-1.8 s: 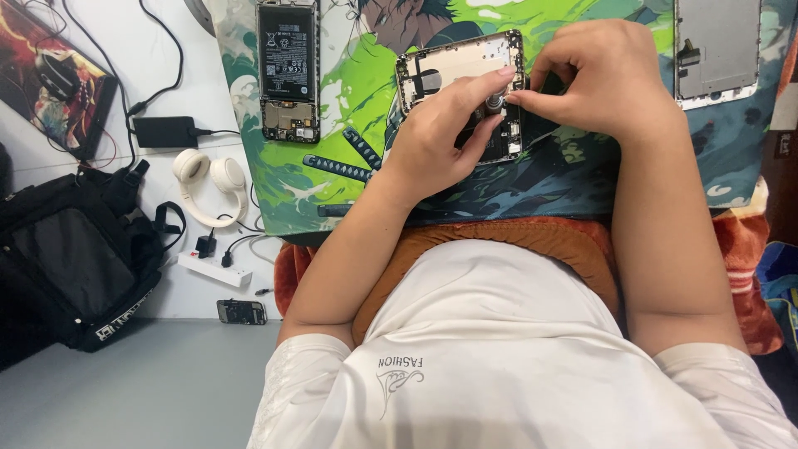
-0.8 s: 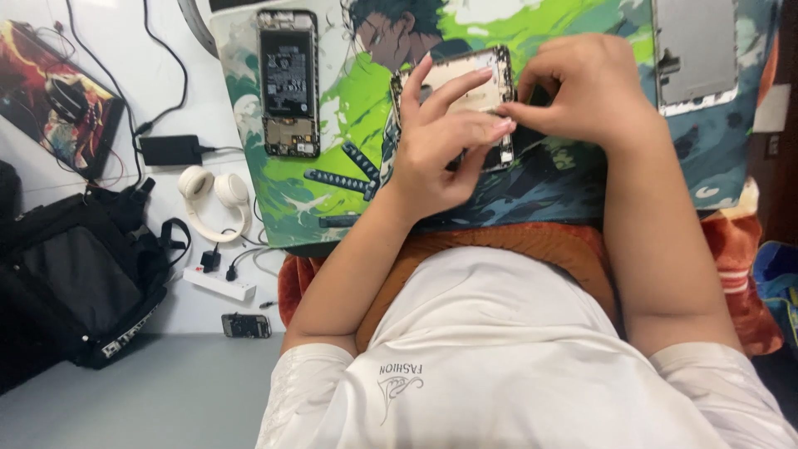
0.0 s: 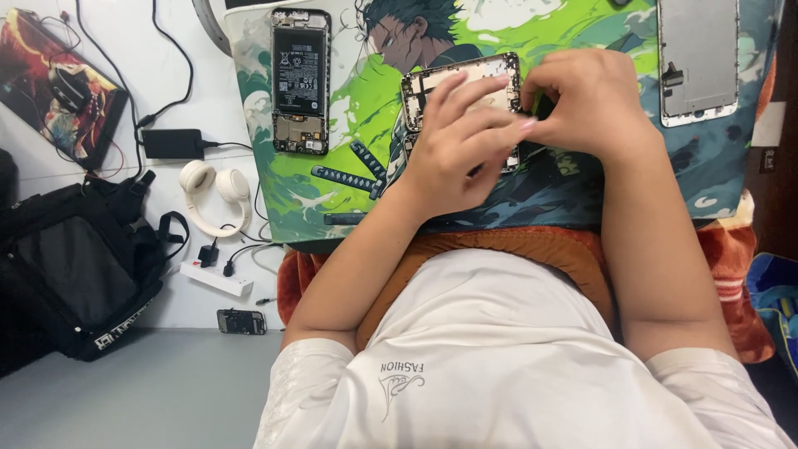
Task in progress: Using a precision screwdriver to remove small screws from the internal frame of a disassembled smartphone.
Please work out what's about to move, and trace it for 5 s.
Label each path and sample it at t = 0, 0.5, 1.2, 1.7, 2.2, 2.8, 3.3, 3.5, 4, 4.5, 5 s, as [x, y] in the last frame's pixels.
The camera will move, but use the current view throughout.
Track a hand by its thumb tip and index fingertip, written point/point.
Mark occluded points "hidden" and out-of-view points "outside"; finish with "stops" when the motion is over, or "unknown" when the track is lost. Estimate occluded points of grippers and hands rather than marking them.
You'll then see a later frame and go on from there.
gray precision screwdriver: [501, 127] [407, 43] [461, 69] [451, 71] [451, 74] [453, 75] [450, 74] [450, 73] [450, 71] [425, 59] [437, 106]
left hand: [507, 140]/[530, 128] [431, 75]/[398, 22] [472, 91]/[461, 47] [470, 92]/[437, 41] [470, 96]/[437, 47] [472, 98]/[441, 47] [469, 97]/[438, 47] [470, 96]/[436, 43] [471, 93]/[436, 41] [442, 75]/[393, 25] [449, 122]/[432, 86]
right hand: [524, 118]/[531, 108] [498, 129]/[535, 110] [507, 88]/[521, 92] [481, 101]/[487, 99] [487, 100]/[491, 106] [483, 102]/[490, 106] [477, 113]/[488, 99] [483, 104]/[489, 106] [485, 102]/[491, 107] [503, 96]/[511, 92] [502, 116]/[533, 111]

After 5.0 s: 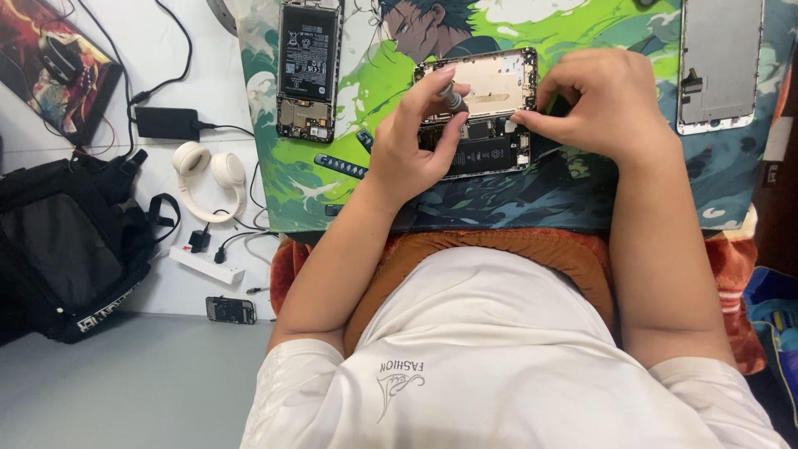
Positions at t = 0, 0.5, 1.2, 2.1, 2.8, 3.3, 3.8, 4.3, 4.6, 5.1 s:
gray precision screwdriver: [453, 99] [461, 105] [463, 114] [460, 129] [480, 73] [457, 76] stops
left hand: [463, 117]/[450, 77] [467, 123]/[463, 83] [489, 118]/[479, 124] [486, 122]/[489, 92] [486, 94]/[481, 50] [473, 94]/[446, 56] [475, 97]/[446, 56] stops
right hand: [515, 114]/[547, 110] [515, 114]/[547, 111] [515, 112]/[546, 112] [517, 113]/[547, 107] [513, 97]/[526, 97] [479, 90]/[487, 96] [483, 94]/[491, 98] [481, 95]/[492, 97] [482, 96]/[492, 98] [489, 96]/[495, 99]

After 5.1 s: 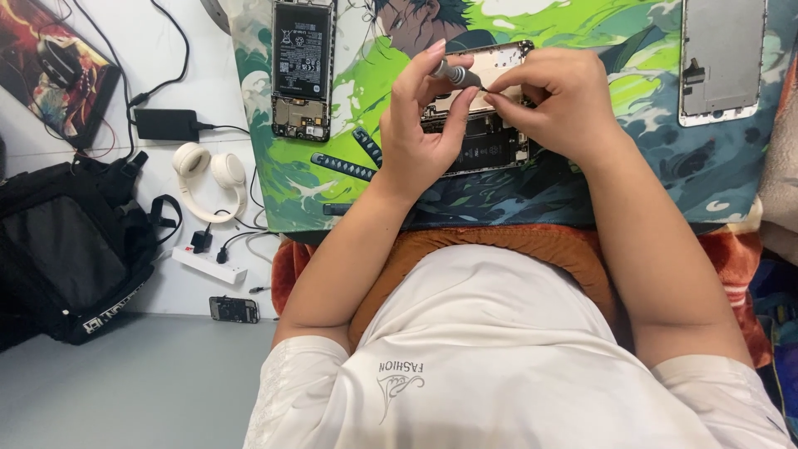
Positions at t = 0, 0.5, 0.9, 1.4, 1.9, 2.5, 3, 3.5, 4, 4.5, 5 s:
gray precision screwdriver: [456, 75] [460, 78] [512, 111] [519, 106] [512, 105] [487, 96] [485, 95] [498, 102] [497, 102] [509, 104] [522, 109]
left hand: [473, 95]/[442, 53] [474, 97]/[445, 56] [520, 132]/[514, 91] [524, 125]/[522, 83] [520, 125]/[512, 85] [501, 115]/[474, 74] [500, 115]/[474, 74] [508, 120]/[490, 81] [507, 119]/[491, 80] [518, 125]/[511, 85] [528, 127]/[527, 86]
right hand: [486, 90]/[492, 94] [544, 72]/[553, 66] [521, 102]/[550, 99] [530, 101]/[550, 97] [531, 100]/[545, 94] [510, 118]/[522, 120] [538, 103]/[543, 91] unknown

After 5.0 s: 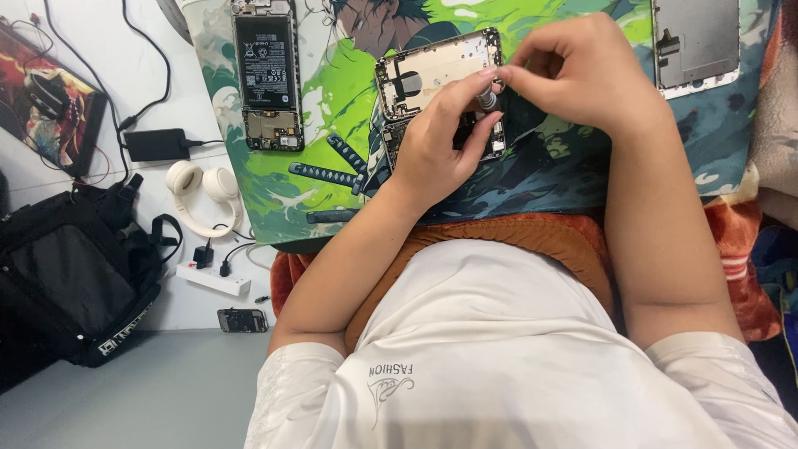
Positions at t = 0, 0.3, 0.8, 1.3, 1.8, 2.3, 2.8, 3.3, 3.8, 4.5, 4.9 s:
gray precision screwdriver: [487, 100] [494, 110] [474, 92] [454, 74] [411, 49] [416, 47] [419, 46] [419, 54] [426, 59] [497, 121] [496, 119]
left hand: [497, 117]/[488, 77] [510, 122]/[517, 92] [534, 122]/[526, 124] [471, 97]/[446, 48] [431, 69]/[395, 19] [441, 68]/[387, 10] [442, 68]/[386, 10] [447, 74]/[386, 23] [452, 80]/[397, 30] [504, 136]/[506, 102] [504, 134]/[505, 97]
right hand: [502, 71]/[518, 80] [514, 84]/[538, 93] [508, 87]/[524, 91] [501, 90]/[514, 87] [496, 72]/[502, 77] [477, 77]/[481, 80] [466, 85]/[473, 87] [466, 83]/[473, 86] [467, 87]/[476, 84] [517, 91]/[519, 94] [522, 93]/[523, 95]

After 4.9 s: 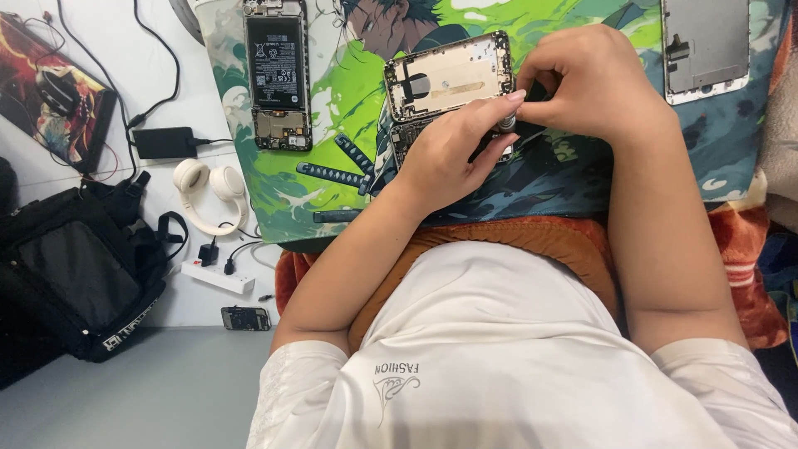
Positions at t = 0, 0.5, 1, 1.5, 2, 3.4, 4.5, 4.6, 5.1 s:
gray precision screwdriver: [505, 122] [506, 120] [506, 121] [477, 104] [451, 86] [501, 118] [496, 127] [494, 132] [461, 94]
left hand: [512, 137]/[515, 100] [513, 137]/[513, 100] [513, 136]/[512, 101] [494, 124]/[465, 82] [473, 107]/[427, 65] [510, 135]/[506, 96] [528, 148]/[543, 155] [545, 156]/[538, 157] [527, 142]/[543, 148]
right hand: [530, 96]/[532, 99] [530, 96]/[532, 99] [527, 96]/[530, 98] [516, 93]/[508, 91] [490, 111]/[498, 109] [514, 95]/[528, 92] [525, 87]/[543, 91] [519, 93]/[531, 91] [530, 88]/[532, 94]

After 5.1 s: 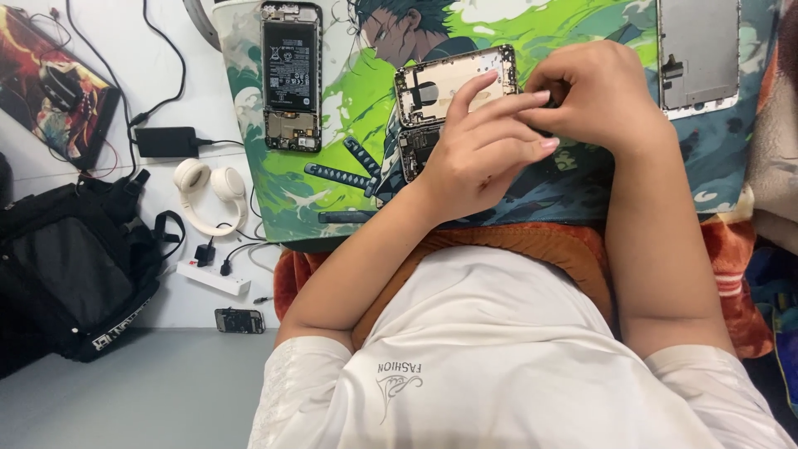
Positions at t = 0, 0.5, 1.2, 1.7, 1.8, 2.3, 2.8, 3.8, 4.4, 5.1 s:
gray precision screwdriver: [471, 101] [442, 69] [433, 67] [434, 65] [436, 66] [438, 71] [440, 75] stops
left hand: [534, 148]/[548, 154] [461, 91]/[434, 42] [456, 85]/[403, 34] [457, 85]/[403, 31] [457, 85]/[405, 31] [461, 91]/[408, 41] [464, 94]/[410, 46] stops
right hand: [534, 99]/[536, 105] [510, 111]/[530, 104] [483, 98]/[489, 97] [477, 104]/[485, 102] stops

